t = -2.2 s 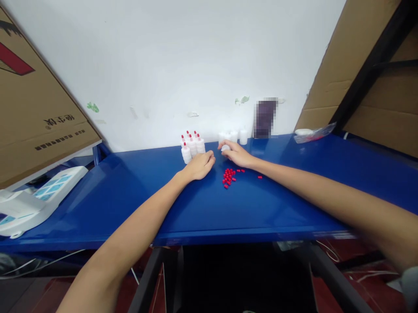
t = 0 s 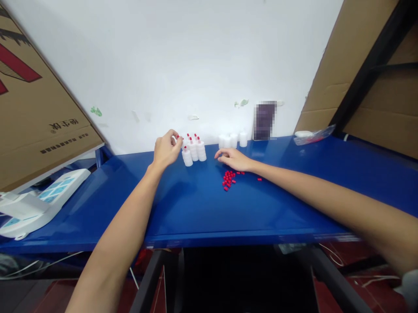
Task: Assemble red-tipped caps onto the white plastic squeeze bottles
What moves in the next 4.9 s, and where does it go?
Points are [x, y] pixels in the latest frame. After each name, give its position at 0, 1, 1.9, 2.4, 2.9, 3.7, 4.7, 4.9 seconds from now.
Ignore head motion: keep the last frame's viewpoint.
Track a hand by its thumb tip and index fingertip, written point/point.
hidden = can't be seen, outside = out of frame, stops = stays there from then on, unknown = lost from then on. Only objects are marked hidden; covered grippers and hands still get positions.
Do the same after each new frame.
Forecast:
white nozzle cap: [178, 142] [185, 147] stops
small red tip: [177, 137] [183, 141] stops
stack of white nozzle caps: [227, 142] [227, 142] [225, 149] [224, 151] [224, 151] [224, 151] [223, 155] [222, 156]
stack of white nozzle caps: [234, 140] [234, 141] [232, 144] [233, 145] [232, 150] hidden hidden hidden
left hand: [180, 139]/[179, 141] [186, 145]/[181, 149] [212, 170]/[203, 176] [219, 170]/[215, 174] [217, 166]/[218, 164] [217, 164]/[219, 149] stops
right hand: [219, 159]/[215, 160] [236, 145]/[233, 145] [232, 143]/[229, 142] [227, 145]/[230, 144] [234, 143]/[230, 143] [230, 150]/[223, 146] [224, 155]/[219, 151] [224, 156]/[220, 152]

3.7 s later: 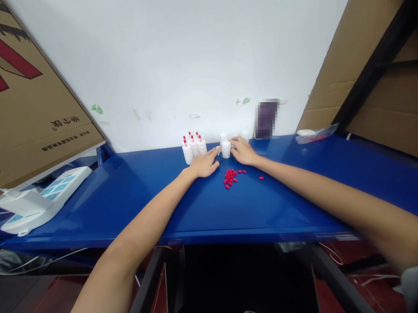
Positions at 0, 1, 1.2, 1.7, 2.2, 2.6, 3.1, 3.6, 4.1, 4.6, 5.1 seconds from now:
stack of white nozzle caps: [226, 150] [225, 153] [224, 154] [222, 156] [222, 157] [222, 157] [222, 157] [222, 157] [231, 157] stops
left hand: [218, 162]/[220, 147] [219, 162]/[221, 150] [220, 160]/[221, 150] [216, 157]/[219, 150] [216, 152]/[218, 152] [217, 153]/[219, 153] [216, 154]/[219, 153] [217, 154]/[218, 155] [227, 163]/[228, 164] [236, 169]/[237, 171] [242, 182]/[248, 175]
right hand: [231, 149]/[224, 145] [226, 154]/[221, 149] [225, 154]/[221, 150] [223, 157]/[218, 150] [229, 144]/[226, 141] [232, 140]/[225, 140] [235, 136]/[229, 139] [235, 139]/[234, 150] [226, 144]/[226, 146] [224, 147]/[224, 148] [223, 147]/[223, 154]

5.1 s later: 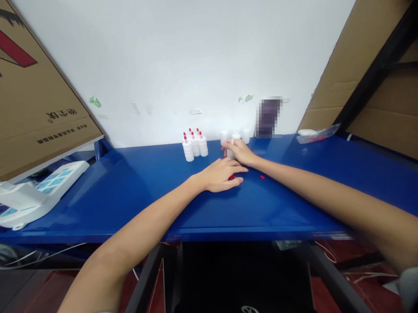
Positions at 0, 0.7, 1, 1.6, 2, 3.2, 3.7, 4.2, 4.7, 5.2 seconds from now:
left hand: [242, 180]/[248, 173] [243, 176]/[248, 174] [237, 165]/[240, 168] [221, 152]/[221, 152] [221, 154]/[223, 153] [221, 151]/[225, 148] [219, 150]/[228, 146] [220, 154]/[228, 148] [222, 156]/[227, 150] [223, 156]/[229, 149]
right hand: [224, 145]/[223, 151] [223, 144]/[223, 152] [223, 144]/[223, 145] [224, 143]/[225, 153] [227, 140]/[223, 152] [222, 154]/[218, 153] [221, 150]/[216, 151] stops

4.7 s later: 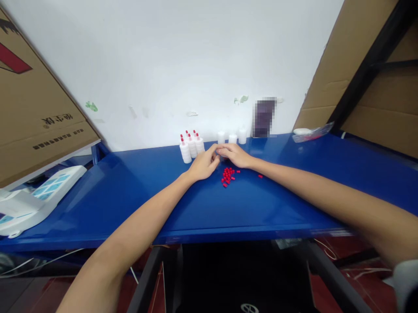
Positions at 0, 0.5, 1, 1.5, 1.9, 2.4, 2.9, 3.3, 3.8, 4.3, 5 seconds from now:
white nozzle cap: hidden hidden hidden [209, 156] [207, 162] stops
left hand: [219, 157]/[224, 151] [220, 157]/[226, 150] [220, 156]/[226, 151] [211, 150]/[206, 158] [210, 157]/[205, 157] [243, 190]/[244, 180] [241, 190]/[242, 181] [241, 188]/[244, 178] [235, 182]/[238, 176] [234, 181]/[240, 179] [234, 172]/[238, 169]
right hand: [217, 151]/[218, 157] [218, 151]/[220, 158] [219, 151]/[221, 159] [221, 145]/[220, 152] [222, 145]/[221, 152] [223, 142]/[223, 151] [223, 142]/[223, 152] [223, 144]/[222, 153] [219, 148]/[221, 157] [218, 152]/[221, 160] [223, 151]/[227, 158]

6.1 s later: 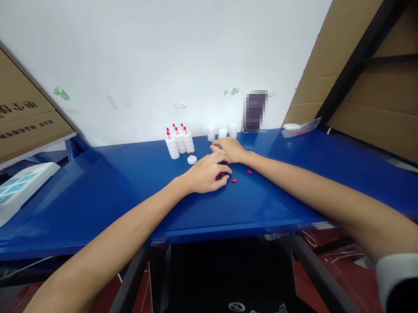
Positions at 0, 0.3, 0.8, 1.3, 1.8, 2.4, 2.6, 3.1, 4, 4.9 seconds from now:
white nozzle cap: hidden hidden hidden hidden hidden [214, 150] hidden hidden [189, 145] [189, 155]
small red tip: [234, 181] [237, 186] [240, 185] [241, 185] [224, 167] [208, 150] [209, 151] [201, 145] [185, 135] [188, 149]
left hand: [229, 178]/[232, 176] [234, 186]/[237, 185] [237, 185]/[239, 187] [240, 186]/[238, 186] [240, 183]/[238, 183] [208, 154]/[212, 152] [209, 153]/[212, 151] [210, 155]/[215, 153] [187, 137]/[184, 140] [240, 177]/[237, 177]

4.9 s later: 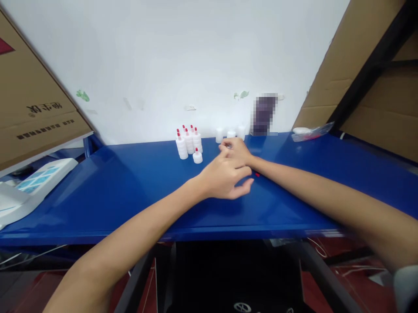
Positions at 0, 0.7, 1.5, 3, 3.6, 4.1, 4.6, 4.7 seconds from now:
left hand: [249, 179]/[245, 179] [254, 195]/[263, 187] [252, 192]/[261, 191] [212, 154]/[220, 148] [213, 155]/[225, 144] [215, 156]/[227, 145] [217, 157]/[222, 150] [217, 157]/[222, 152]
right hand: [221, 148]/[224, 153] [221, 144]/[224, 151] [221, 145]/[224, 151] [216, 145]/[221, 156] [218, 152]/[215, 153] stops

